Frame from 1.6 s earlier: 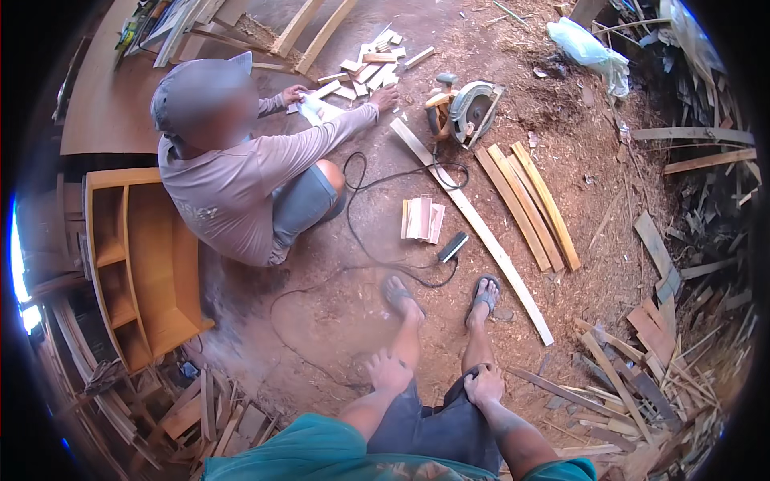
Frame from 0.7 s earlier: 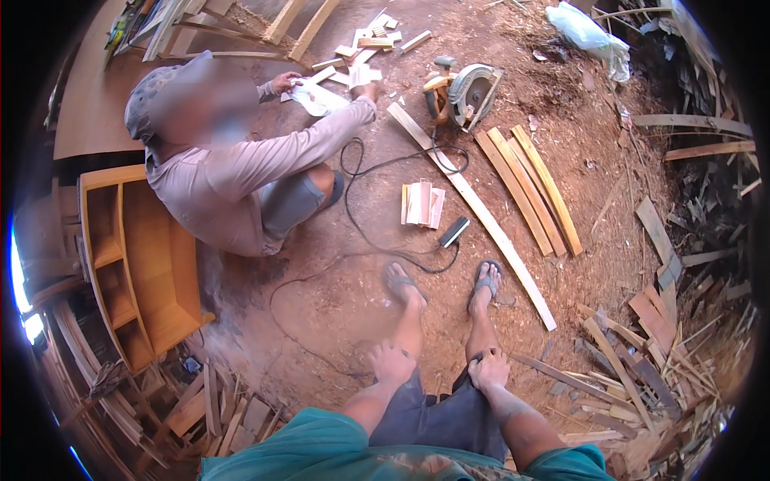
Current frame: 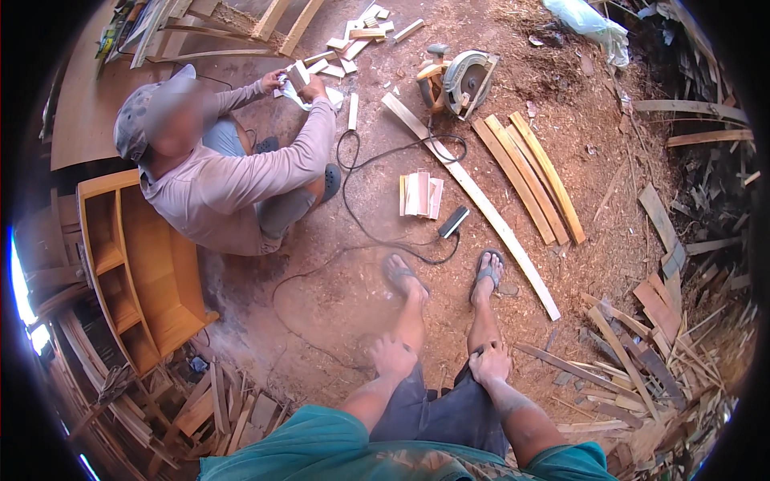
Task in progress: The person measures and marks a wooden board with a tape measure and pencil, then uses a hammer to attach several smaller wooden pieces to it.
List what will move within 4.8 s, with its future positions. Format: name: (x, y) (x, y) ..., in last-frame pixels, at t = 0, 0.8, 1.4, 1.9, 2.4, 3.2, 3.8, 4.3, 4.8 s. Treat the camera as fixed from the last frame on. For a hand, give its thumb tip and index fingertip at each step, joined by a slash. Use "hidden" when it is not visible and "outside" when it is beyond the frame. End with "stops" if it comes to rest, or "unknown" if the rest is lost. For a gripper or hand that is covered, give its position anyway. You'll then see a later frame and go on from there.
right hand: (477, 355)/(486, 348) (478, 355)/(487, 348) (477, 353)/(486, 347) (477, 355)/(486, 348) (477, 357)/(486, 349) (473, 356)/(483, 349) (471, 355)/(479, 350) (473, 352)/(481, 347) (502, 231)/(507, 223)

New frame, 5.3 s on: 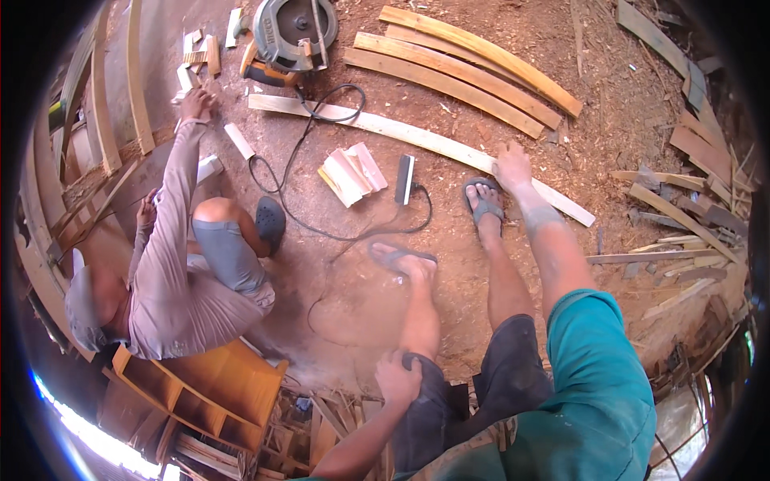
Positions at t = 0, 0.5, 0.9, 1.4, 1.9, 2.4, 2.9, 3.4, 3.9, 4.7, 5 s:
long pale wooden board: (431, 141) (460, 151) (540, 191) (529, 99) (490, 88) (459, 105) (451, 115) (469, 201) (489, 382) hidden hidden
bundle of short brown wooden slats: (464, 67) (464, 67) (464, 67) (464, 67) (464, 67) (477, 92) (471, 103) (518, 154) outside hidden hidden
left hand: (416, 361)/(405, 351) (417, 360)/(405, 351) (417, 359)/(405, 351) (417, 360)/(406, 352) (470, 154)/(457, 155) (473, 91)/(461, 101) (473, 106)/(482, 108) (516, 195)/(529, 193) (535, 417)/(603, 363) unknown
right hand: (501, 160)/(503, 150) (510, 181)/(513, 167) (613, 273)/(617, 259) (577, 147)/(589, 126) (503, 88)/(527, 67) (492, 131)/(506, 103) (486, 126)/(498, 111) (551, 247)/(549, 189) outside/(601, 447) unknown

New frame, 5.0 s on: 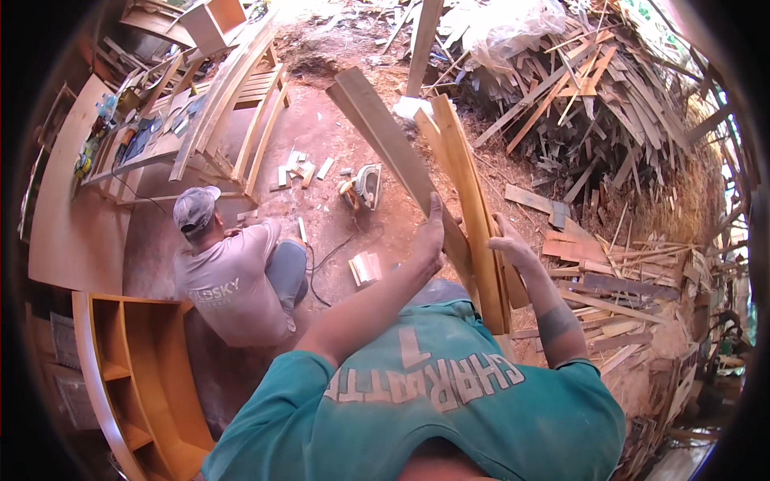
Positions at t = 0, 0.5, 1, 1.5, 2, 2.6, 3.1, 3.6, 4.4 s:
long pale wooden board: (431, 202) (426, 211) (408, 210) (387, 219) (396, 235) (396, 112) (349, 41) (278, 28) (255, 45)
bundle of short brown wooden slats: (475, 214) (470, 212) (446, 224) (422, 225) (508, 224) (557, 209) (529, 155) (433, 48) (237, 35)
left hand: (435, 196)/(451, 209) (409, 190)/(440, 206) (391, 197)/(434, 193) (392, 208)/(419, 210) (381, 204)/(393, 218) (372, 91)/(389, 103) (320, 25)/(333, 35) (264, 22)/(273, 27) (242, 44)/(245, 48)
right hand: (488, 244)/(485, 217) (496, 259)/(496, 218) (452, 266)/(454, 214) (432, 268)/(438, 218) (508, 250)/(516, 217) (557, 217)/(555, 213) (532, 167)/(525, 160) (448, 57)/(434, 55) (241, 29)/(229, 31)

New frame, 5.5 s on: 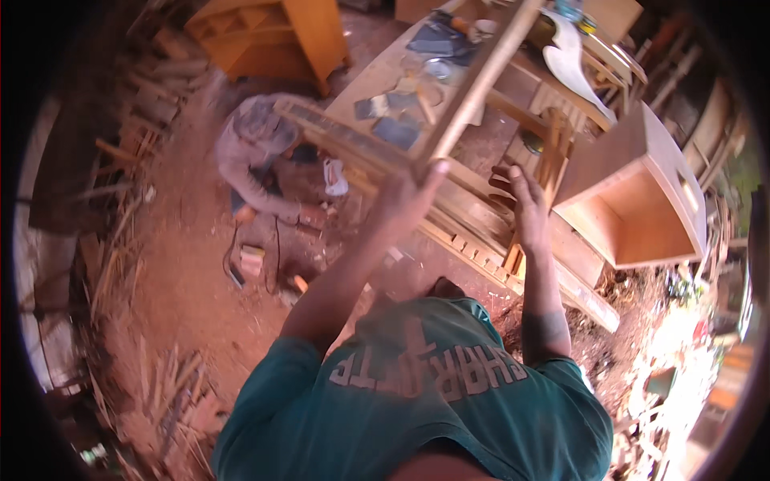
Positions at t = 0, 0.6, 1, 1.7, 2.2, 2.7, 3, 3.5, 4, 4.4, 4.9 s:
long pale wooden board: (436, 150) (390, 271) (388, 260) (399, 204) (383, 213) (364, 211) (371, 218) (377, 225) (367, 214) (387, 200) (399, 186)
left hand: (439, 165)/(419, 185) (357, 309)/(350, 295) (344, 318)/(327, 303) (360, 257)/(340, 237) (357, 240)/(348, 232) (354, 208)/(359, 228) (374, 214)/(374, 224) (385, 227)/(383, 226) (361, 213)/(363, 230) (368, 220)/(367, 230) (367, 224)/(367, 235)
right hand: (511, 171)/(512, 158) (503, 176)/(492, 175) (501, 159)/(492, 157) (485, 121)/(485, 129) (489, 111)/(492, 120) (414, 174)/(418, 187) (373, 216)/(377, 231) (400, 216)/(407, 225) (472, 229)/(477, 231) (390, 203)/(391, 205) (405, 206)/(397, 204)

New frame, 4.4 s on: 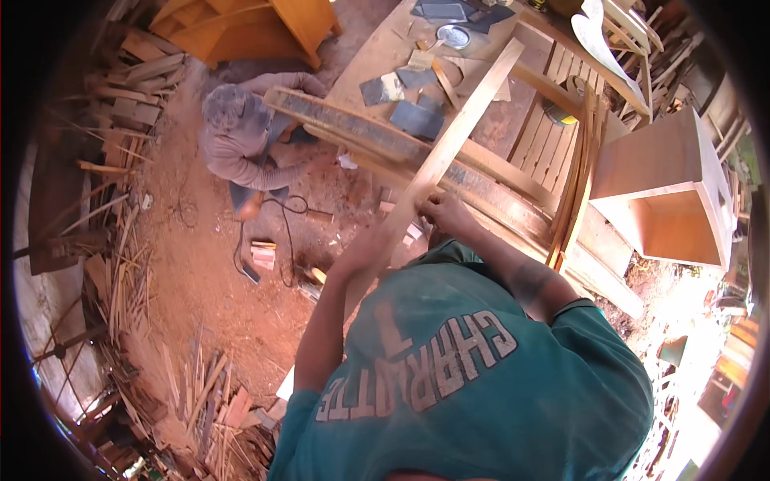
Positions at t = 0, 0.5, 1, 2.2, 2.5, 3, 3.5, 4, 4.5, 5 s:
long pale wooden board: (411, 202) (419, 185) (414, 197) (337, 152) (334, 140) (370, 134) (647, 225) (582, 257) (543, 230) (530, 232)
bundle of short brown wooden slats: (579, 180) (579, 180) (575, 180) (474, 48) (474, 48) (509, 59) stops
left hand: (393, 229)/(393, 237) (393, 234)/(392, 242) (392, 245)/(385, 248) (372, 249)/(366, 251) (375, 227)/(372, 232) (391, 207)/(393, 202) (512, 299)/(517, 275) (507, 258)/(514, 235) (506, 224)/(523, 198) (489, 216)/(505, 195)
right hand: (417, 206)/(417, 207) (434, 209)/(424, 206) (558, 192)/(595, 184) (510, 76)/(494, 40) (506, 74)/(500, 38) (472, 150)/(488, 83) (600, 274)/(631, 237) (595, 319)/(611, 289) (570, 262)/(574, 235) (563, 263)/(569, 238)

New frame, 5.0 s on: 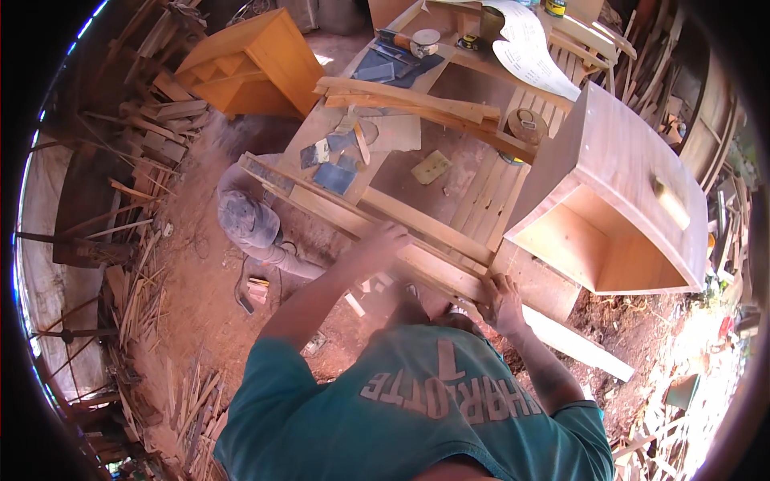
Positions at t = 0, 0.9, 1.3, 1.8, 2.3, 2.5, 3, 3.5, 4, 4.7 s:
long pale wooden board: (451, 274) (440, 307) (430, 320) (436, 320) (441, 310) (455, 302) (451, 311) stops
yellow and black tape measure: (468, 43) (468, 43) (466, 51) (463, 64) (458, 80) (414, 140) (357, 202) (360, 210) (365, 214) (357, 196)
blue pen: (390, 57) (390, 57) (390, 57) (390, 57) (390, 57) (390, 57) (390, 57) (391, 47) (385, 43) (420, 232)
left hand: (395, 258)/(410, 239) (467, 80)/(464, 73) (480, 53)/(479, 37) (482, 54)/(481, 38) (448, 62)/(460, 70) (404, 125)/(420, 131) (367, 204)/(354, 186) (375, 217)/(361, 193) (376, 220)/(361, 197) (364, 206)/(372, 179)
right hand: (480, 304)/(484, 277) (462, 289)/(479, 281) (455, 295)/(474, 291) (455, 295)/(474, 292) (465, 296)/(478, 285) (466, 283)/(478, 274) (409, 87)/(413, 88) (399, 52)/(402, 54) (384, 49)/(394, 48) (417, 233)/(419, 235)

